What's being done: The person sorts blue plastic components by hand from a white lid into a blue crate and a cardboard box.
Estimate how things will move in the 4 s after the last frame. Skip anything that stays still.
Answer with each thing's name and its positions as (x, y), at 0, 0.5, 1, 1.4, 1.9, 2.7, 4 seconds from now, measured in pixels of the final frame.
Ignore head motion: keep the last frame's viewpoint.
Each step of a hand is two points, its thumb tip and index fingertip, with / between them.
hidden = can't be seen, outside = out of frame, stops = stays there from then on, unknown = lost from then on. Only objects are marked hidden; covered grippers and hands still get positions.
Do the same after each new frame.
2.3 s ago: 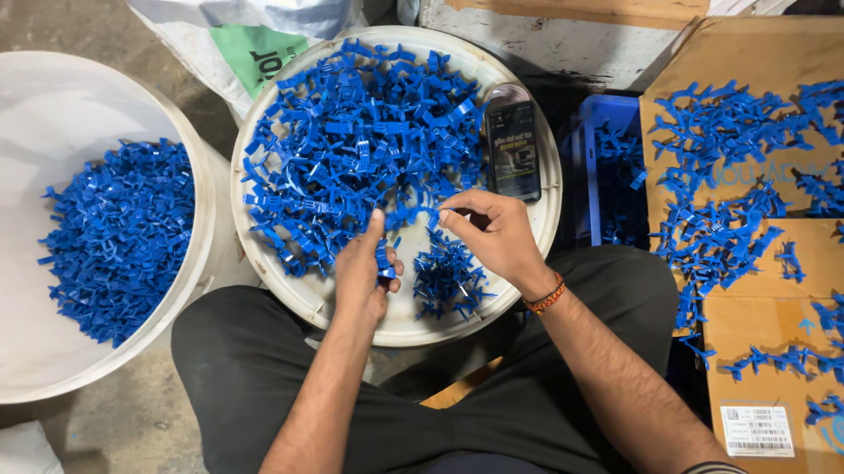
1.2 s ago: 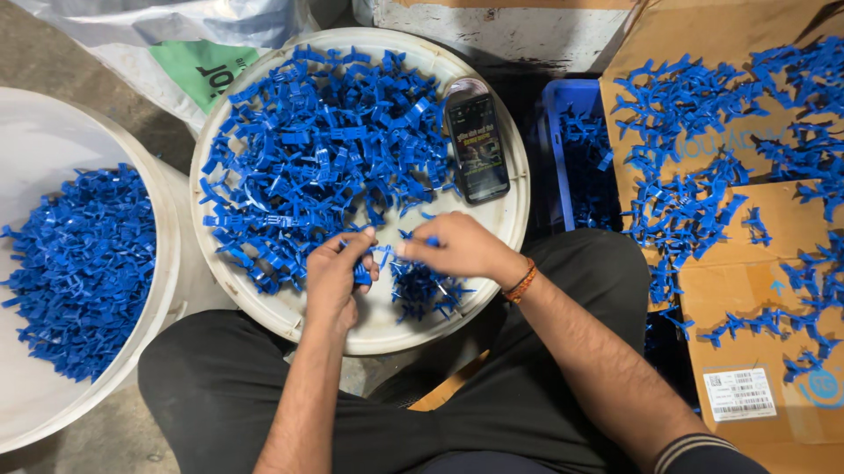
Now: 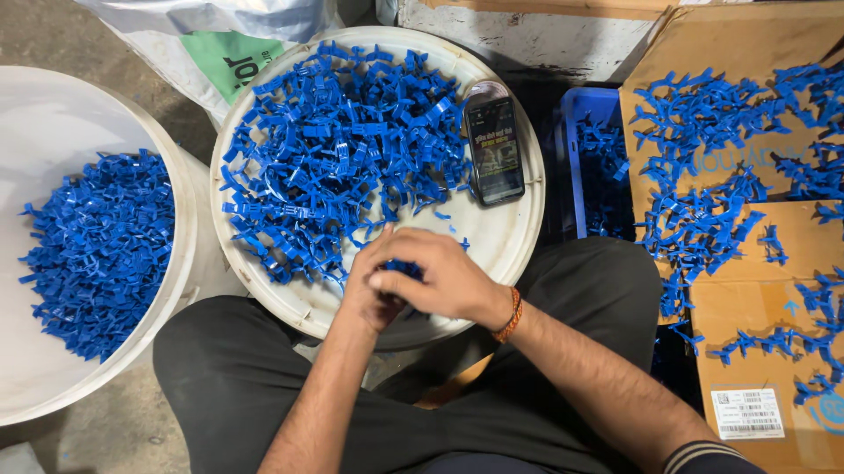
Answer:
handful of blue plastic clips: (400, 273) (322, 252) (333, 261) (349, 258) (360, 258) (359, 244) (339, 254)
blue plastic sprue with clips: hidden hidden (372, 244) (404, 210) (389, 237) (393, 238) hidden
left hand: (387, 224)/(406, 238) (321, 211)/(329, 224) (333, 223)/(336, 229) (350, 216)/(350, 221) (372, 220)/(367, 220) (389, 230)/(383, 233) (336, 214)/(342, 220)
right hand: (380, 283)/(378, 267) (408, 211)/(407, 205) (383, 227)/(387, 218) (418, 228)/(410, 207) (410, 257)/(393, 238) (404, 253)/(419, 258) (417, 206)/(413, 193)

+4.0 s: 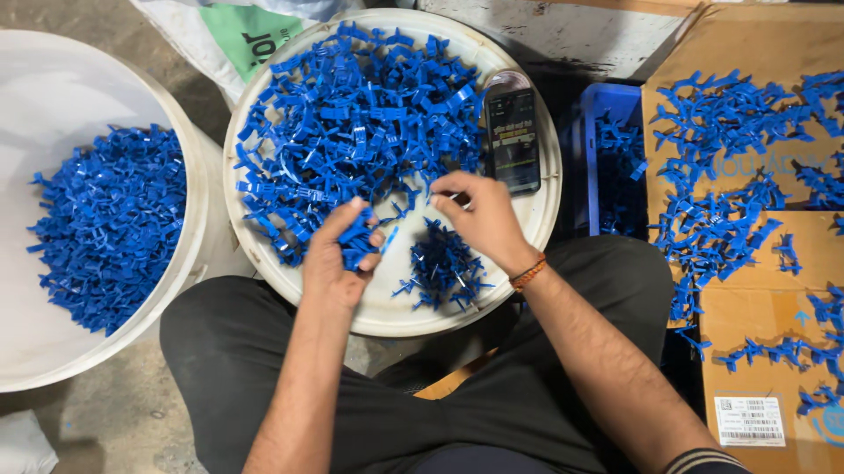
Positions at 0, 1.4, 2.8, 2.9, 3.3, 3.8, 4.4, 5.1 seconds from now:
handful of blue plastic clips: (355, 244) (363, 236) (368, 234) (375, 248) (394, 256) (394, 242) (348, 252) hidden
left hand: (354, 203)/(360, 210) (384, 212)/(379, 219) (392, 213)/(384, 215) (383, 214)/(378, 219) (405, 223)/(407, 216) (419, 229)/(416, 218) (359, 220)/(353, 211) (161, 179)/(161, 172)
right hand: (435, 200)/(432, 187) (413, 249)/(410, 260) (418, 255)/(437, 258) (425, 264)/(439, 261) (441, 226)/(424, 181) (445, 243)/(432, 152) (435, 212)/(443, 161) (425, 215)/(427, 187)

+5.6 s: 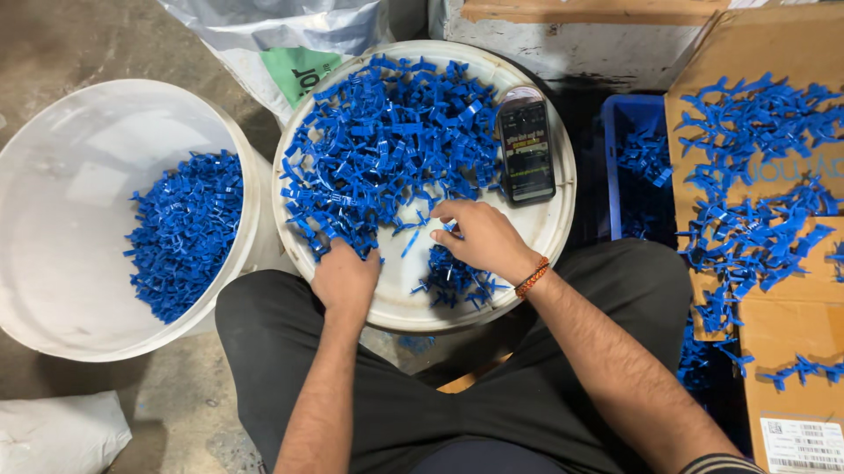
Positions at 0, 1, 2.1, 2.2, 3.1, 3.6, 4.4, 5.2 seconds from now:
handful of blue plastic clips: hidden hidden hidden hidden (423, 253) (424, 254) (416, 253) (336, 245)
left hand: (376, 251)/(347, 256) (408, 222)/(416, 225) (415, 249)/(411, 232) (399, 237)/(396, 222) (430, 233)/(429, 234) (429, 234)/(443, 246) (406, 224)/(424, 245) (325, 208)/(334, 226)
right hand: (434, 236)/(434, 217) (431, 244)/(426, 247) (449, 283)/(457, 280) (447, 280)/(457, 277) (438, 227)/(435, 217) (436, 220)/(435, 225) (437, 238)/(445, 221) (393, 231)/(399, 230)

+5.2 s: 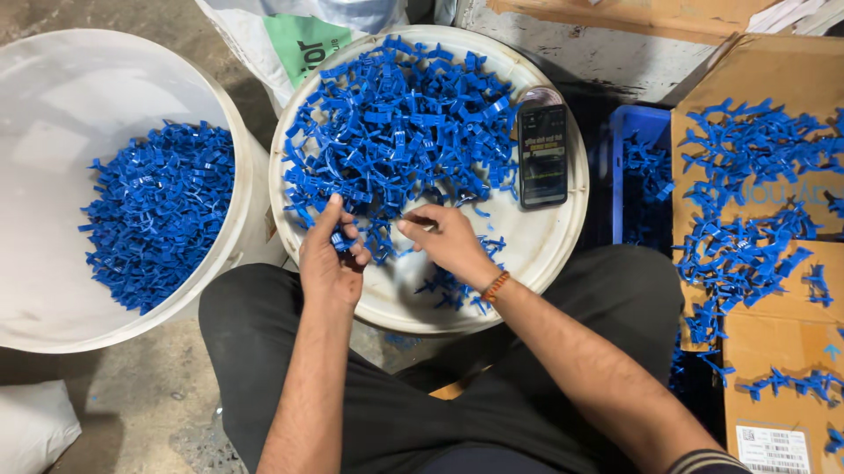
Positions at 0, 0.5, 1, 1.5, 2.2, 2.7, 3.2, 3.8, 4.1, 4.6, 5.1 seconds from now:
handful of blue plastic clips: (342, 241) (350, 246) (351, 253) (368, 248) (410, 239) (416, 251) (425, 251) (365, 242) (336, 243) (359, 239) (373, 240)
blue plastic sprue with clips: hidden hidden hidden hidden hidden hidden hidden hidden hidden (394, 256) (424, 230)
left hand: (331, 199)/(339, 220) (344, 203)/(354, 216) (348, 198)/(351, 230) (375, 207)/(378, 213) (426, 229)/(410, 236) (412, 211)/(431, 239) (440, 221)/(449, 235) (373, 201)/(369, 218) (333, 203)/(333, 214) (361, 203)/(362, 217) (377, 203)/(380, 224)
right hand: (401, 228)/(405, 226) (396, 225)/(398, 218) (417, 254)/(397, 232) (418, 241)/(427, 231) (435, 257)/(445, 256) (448, 214)/(452, 217) (457, 206)/(450, 209) (449, 233)/(451, 225) (381, 270)/(382, 252) (409, 270)/(413, 265) (443, 231)/(440, 221)

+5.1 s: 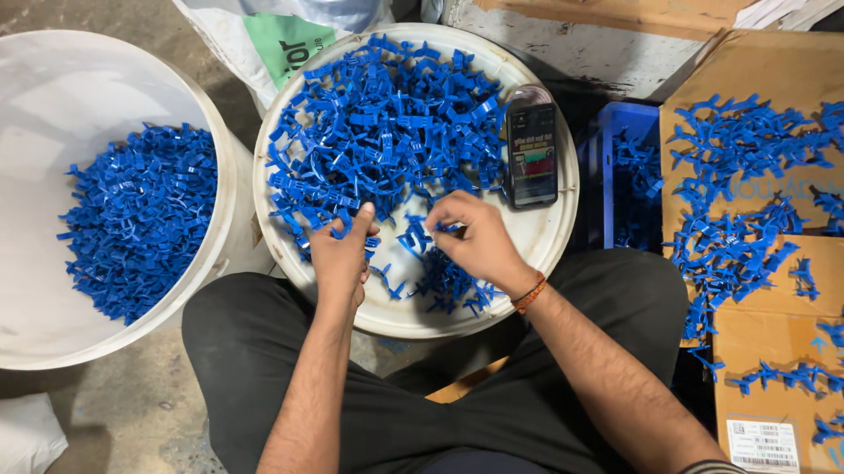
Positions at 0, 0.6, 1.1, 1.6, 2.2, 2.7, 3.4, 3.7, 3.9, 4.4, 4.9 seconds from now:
handful of blue plastic clips: (364, 244) (366, 244) (377, 242) (385, 246) (385, 249) (385, 250) (382, 233) (366, 239) (358, 238) (366, 242) (362, 250)
blue plastic sprue with clips: (415, 233) (423, 208) (405, 218) (411, 232) hidden hidden hidden hidden hidden hidden hidden
left hand: (367, 206)/(370, 227) (376, 212)/(381, 231) (374, 201)/(378, 221) (389, 215)/(394, 231) (385, 216)/(393, 226) (389, 220)/(397, 226) (403, 217)/(404, 235) (370, 206)/(374, 217) (352, 203)/(364, 216) (356, 205)/(373, 214) (362, 210)/(375, 218)
right hand: (434, 233)/(430, 223) (439, 215)/(441, 214) (432, 231)/(427, 219) (435, 236)/(434, 237) (451, 248)/(449, 242) (431, 237)/(444, 243) (418, 246)/(424, 269) (431, 267)/(447, 274) (431, 271)/(436, 264) (416, 301)/(409, 288) (422, 244)/(425, 243)

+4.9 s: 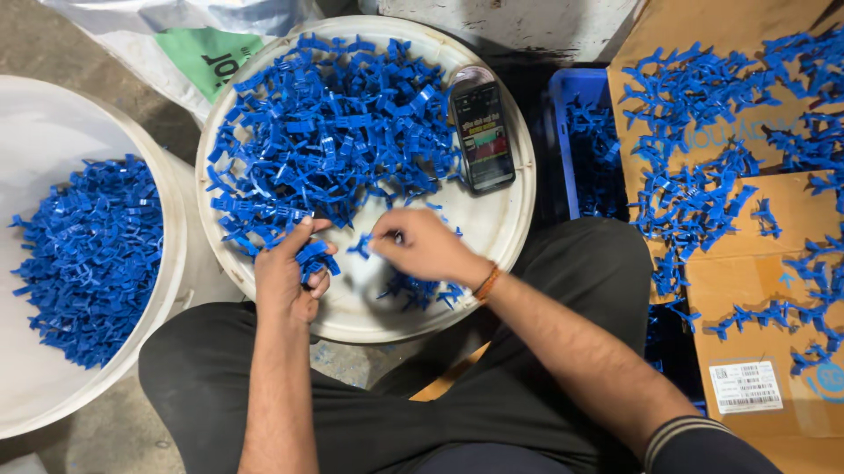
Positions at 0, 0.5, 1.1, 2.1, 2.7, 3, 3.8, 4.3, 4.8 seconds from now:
handful of blue plastic clips: (313, 261) (351, 264) (332, 259) (347, 261) (377, 273) (388, 275) (356, 263) (333, 258) (344, 256)
left hand: (305, 220)/(322, 226) (350, 225)/(360, 244) (327, 226)/(340, 229) (358, 228)/(369, 233) (393, 248)/(400, 258) (401, 255)/(407, 259) (346, 228)/(364, 232) (321, 215)/(341, 225) (333, 217)/(357, 224)
right hand: (373, 245)/(377, 244) (372, 248)/(376, 240) (390, 227)/(394, 209) (373, 247)/(386, 263) (385, 222)/(385, 235) (411, 184)/(404, 206) (374, 206)/(364, 202) (386, 261)/(374, 257) (362, 245)/(343, 212)

